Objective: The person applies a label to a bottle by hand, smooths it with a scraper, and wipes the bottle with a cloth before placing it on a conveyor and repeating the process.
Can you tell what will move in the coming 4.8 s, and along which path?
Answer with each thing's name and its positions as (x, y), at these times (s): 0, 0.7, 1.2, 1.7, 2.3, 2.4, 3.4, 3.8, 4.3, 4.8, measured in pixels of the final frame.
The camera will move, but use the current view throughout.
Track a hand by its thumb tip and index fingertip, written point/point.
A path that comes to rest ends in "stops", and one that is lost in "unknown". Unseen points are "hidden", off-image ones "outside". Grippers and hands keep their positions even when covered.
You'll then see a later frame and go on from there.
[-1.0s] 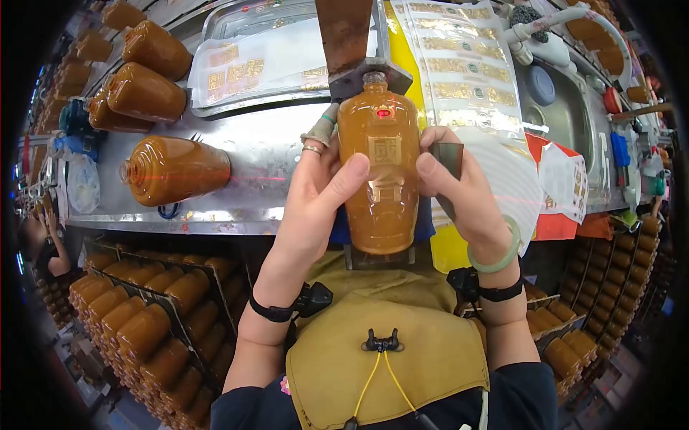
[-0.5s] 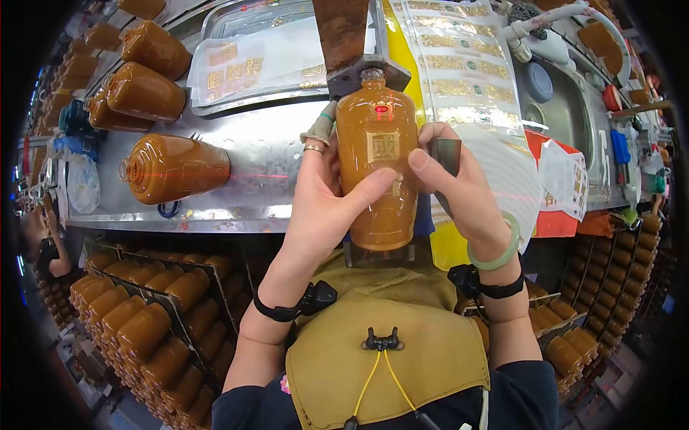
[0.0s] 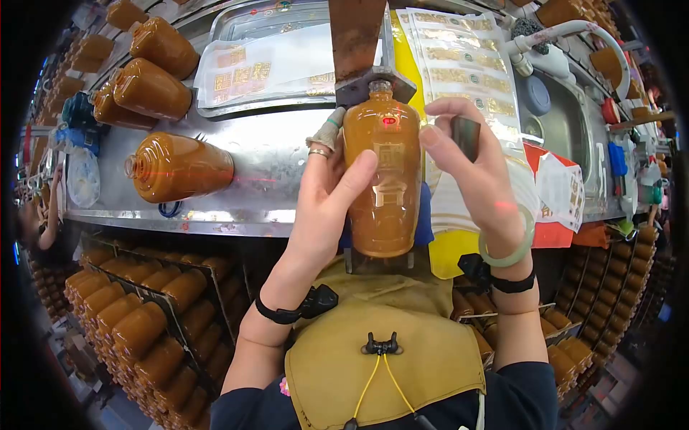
dark flat scraper: (464, 140) (441, 147) (440, 146) (444, 140) (403, 158) (400, 200) (399, 132) (412, 109) (429, 80) (371, 171)
right hand: (419, 135)/(427, 116) (388, 161)/(416, 132) (388, 165)/(415, 133) (452, 128)/(437, 92) (420, 202)/(400, 198) (418, 238)/(397, 234) (424, 137)/(412, 112) (395, 206)/(377, 200) (460, 87)/(452, 54) (413, 187)/(404, 183)

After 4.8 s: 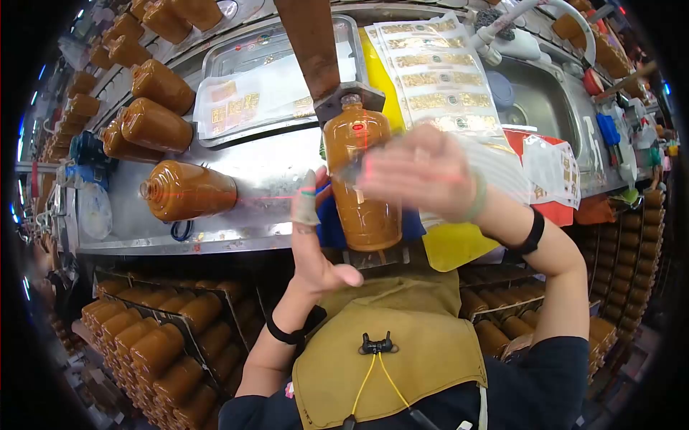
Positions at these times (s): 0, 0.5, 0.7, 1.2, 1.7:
amber ceramic bottle with gold characters: (361, 177) (364, 178) (364, 178) (363, 181) (364, 210)
dark flat scraper: (347, 172) (442, 131) hidden hidden hidden
gold decal strip with round emblem: (458, 124) (458, 124) (458, 124) (458, 124) (370, 208)
left hand: (367, 287)/(309, 171) (392, 241)/(331, 176) (393, 246)/(330, 180) (388, 254)/(326, 182) (366, 217)/(371, 150)
right hand: (387, 181)/(376, 178) (444, 131)/(442, 112) (476, 83)/(496, 84) (491, 104)/(499, 103) (411, 227)/(419, 217)

